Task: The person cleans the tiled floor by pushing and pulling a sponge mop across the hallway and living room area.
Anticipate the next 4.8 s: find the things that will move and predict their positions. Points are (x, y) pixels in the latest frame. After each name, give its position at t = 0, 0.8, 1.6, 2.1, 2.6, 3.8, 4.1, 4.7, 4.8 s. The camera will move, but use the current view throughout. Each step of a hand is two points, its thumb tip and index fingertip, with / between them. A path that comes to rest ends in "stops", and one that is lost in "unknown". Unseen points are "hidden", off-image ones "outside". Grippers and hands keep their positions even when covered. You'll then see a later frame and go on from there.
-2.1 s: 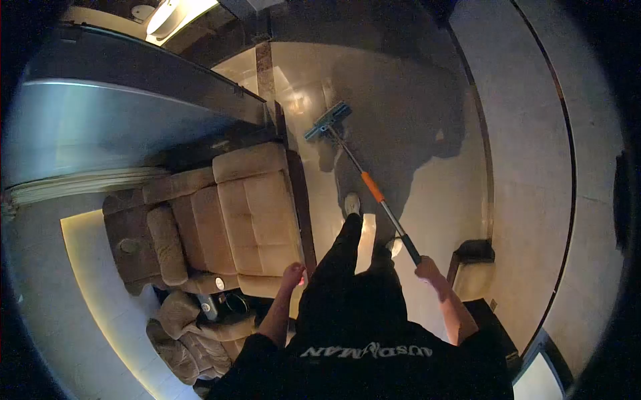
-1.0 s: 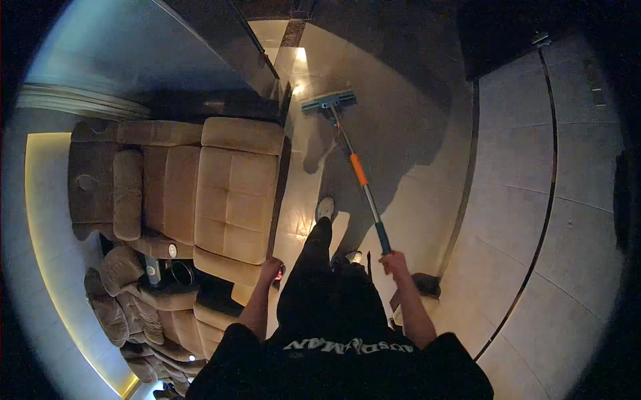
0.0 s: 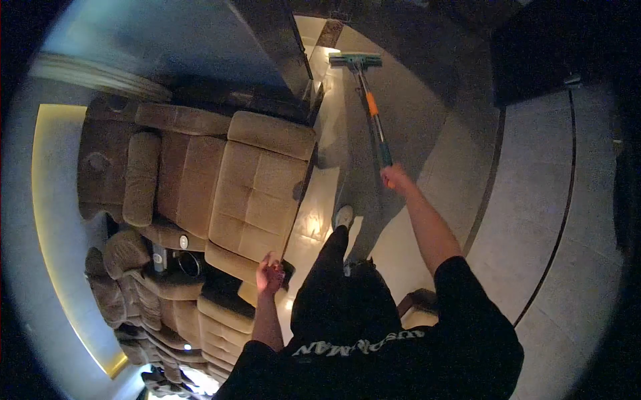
sponge mop with orange and teal handle: (372, 103) (346, 154) (383, 158) (386, 272) (345, 301) (445, 201) (429, 272) (373, 347) (367, 353)
left hand: (273, 261)/(277, 258) (288, 252)/(289, 252) (296, 281)/(298, 281) (317, 244)/(317, 246) (343, 289)/(341, 287) (311, 300)/(310, 301) (308, 345)/(308, 347) (311, 347)/(312, 346) (307, 353)/(307, 352)
right hand: (382, 173)/(385, 176) (346, 242)/(347, 244) (409, 240)/(412, 241) (375, 352)/(376, 355) (307, 366)/(306, 369) (423, 254)/(426, 256) (409, 321)/(410, 325) (352, 392)/(353, 393) (345, 395)/(346, 396)

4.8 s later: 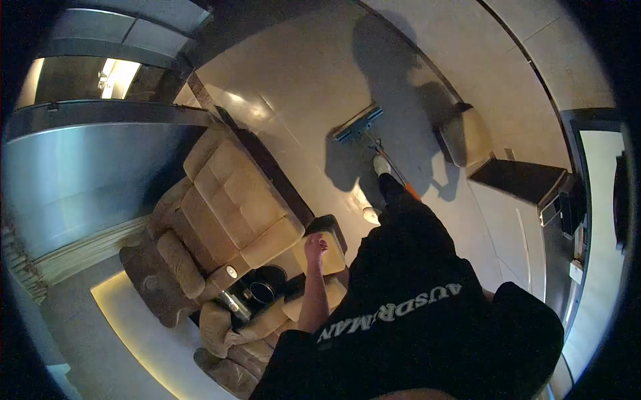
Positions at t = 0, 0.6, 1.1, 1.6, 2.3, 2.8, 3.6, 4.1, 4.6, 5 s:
sponge mop with orange and teal handle: (411, 190) (398, 163) (314, 53) (275, 21) (401, 141) (404, 133) (340, 4) (407, 111) (433, 146) (388, 54)
left hand: (320, 237)/(322, 236) (338, 282)/(339, 284) (320, 210)/(322, 209) (339, 211)/(344, 213) (319, 248)/(321, 248) (352, 230)/(352, 229) (354, 144)/(356, 144) (344, 240)/(346, 240) (357, 220)/(359, 222) (344, 201)/(347, 202)
right hand: (456, 264)/(460, 265) (444, 237)/(447, 238) (359, 95)/(363, 96) (304, 40)/(307, 40) (444, 216)/(443, 220) (452, 208)/(453, 216) (374, 33)/(381, 36) (451, 179)/(453, 185) (473, 228)/(476, 233) (431, 112)/(436, 119)

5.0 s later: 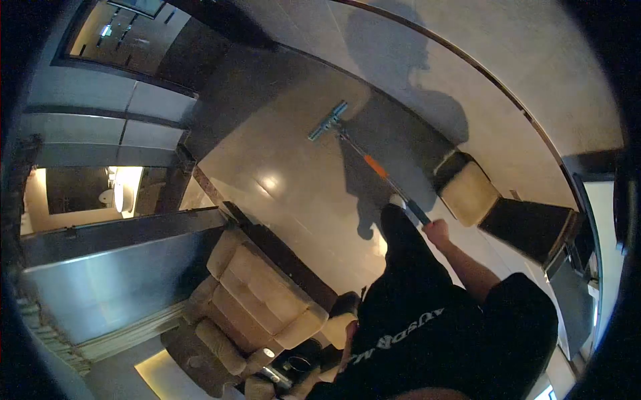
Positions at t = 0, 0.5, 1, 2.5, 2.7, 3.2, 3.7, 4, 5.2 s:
sponge mop with orange and teal handle: (375, 166) (297, 101) (341, 204) (397, 324) (376, 304) (352, 304) (401, 368) (423, 381) (357, 341)
left hand: (355, 318)/(358, 317) (343, 285)/(346, 283) (345, 336)/(348, 335) (417, 324)/(416, 327) (396, 304)/(395, 307) (380, 318)/(383, 321) (412, 389)/(413, 391) outside (390, 355)/(393, 356)
right hand: (426, 225)/(432, 230) (335, 137)/(338, 137) (387, 263)/(389, 262) (442, 374)/(440, 372) (429, 351)/(428, 348) (394, 350)/(395, 344) (523, 347)/(522, 347) (503, 362)/(502, 361) (484, 373)/(482, 369)

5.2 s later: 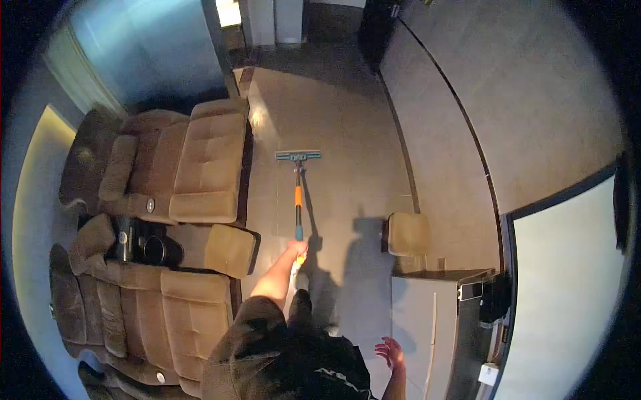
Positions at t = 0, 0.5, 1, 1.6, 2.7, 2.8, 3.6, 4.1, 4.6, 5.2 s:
sponge mop with orange and teal handle: (298, 197) (277, 294) (281, 321) (272, 215) (247, 267) (250, 280) (253, 235) (252, 149) (252, 171) (244, 278)
left hand: (305, 247)/(305, 251) (273, 355)/(272, 355) (283, 381)/(280, 380) (265, 270)/(268, 275) (254, 333)/(251, 334) (254, 348)/(250, 342) (252, 298)/(248, 294) (246, 188)/(245, 191) (252, 224)/(249, 224) (236, 346)/(236, 344)
right hand: (387, 342)/(384, 341) (380, 380)/(378, 379) (388, 352)/(385, 352) (414, 352)/(408, 352) (360, 315)/(357, 316) (361, 317)/(357, 318) (343, 361)/(339, 362) (332, 313)/(329, 311) (315, 329)/(312, 330) (384, 370)/(374, 370)

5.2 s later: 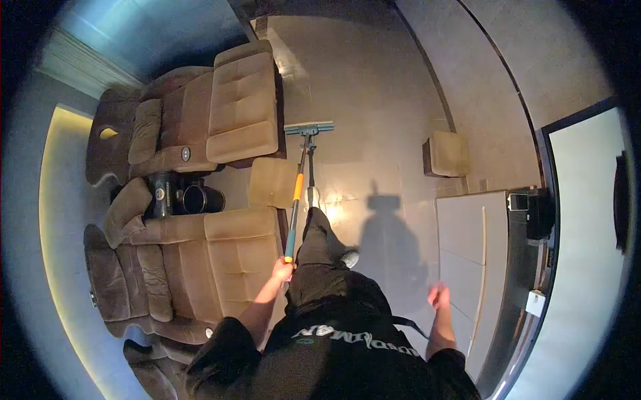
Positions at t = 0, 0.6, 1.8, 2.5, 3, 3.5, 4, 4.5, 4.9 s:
sponge mop with orange and teal handle: (298, 187) (301, 156) (345, 202) (327, 153) (338, 112) (333, 184) (327, 168) (339, 118) (349, 195)
left hand: (293, 266)/(293, 264) (314, 226)/(308, 226) (376, 232)/(374, 235) (358, 193)/(356, 195) (385, 132)/(383, 133) (354, 225)/(353, 228) (329, 210)/(324, 210) (353, 148)/(354, 150) (364, 240)/(363, 242)
right hand: (444, 283)/(434, 284) (387, 269)/(382, 271) (393, 270)/(392, 266) (363, 209)/(363, 211) (402, 120)/(402, 126) (364, 254)/(367, 266) (334, 238)/(335, 249) (363, 169)/(364, 180) (368, 273)/(366, 283)

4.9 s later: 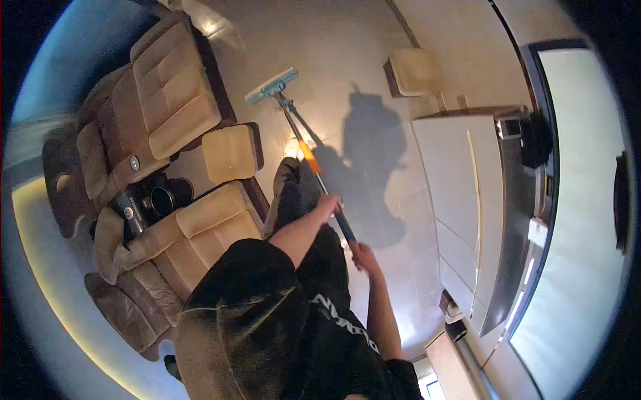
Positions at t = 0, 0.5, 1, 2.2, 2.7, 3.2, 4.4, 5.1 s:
sponge mop with orange and teal handle: (309, 156) (340, 217) (326, 117) (356, 156) (383, 241) (376, 206) (389, 80) (380, 180)
left hand: (340, 201)/(339, 204) (353, 276)/(352, 280) (333, 167)/(331, 172) (381, 224)/(363, 231) (383, 223)/(375, 222) (314, 166)/(310, 169) (283, 141)/(283, 145) (314, 124)/(314, 127)
right hand: (352, 244)/(353, 254) (362, 313)/(357, 319) (335, 207)/(334, 218) (383, 248)/(378, 256) (390, 322)/(386, 326) (389, 296)/(385, 305) (406, 151)/(402, 165) (387, 280)/(380, 288)

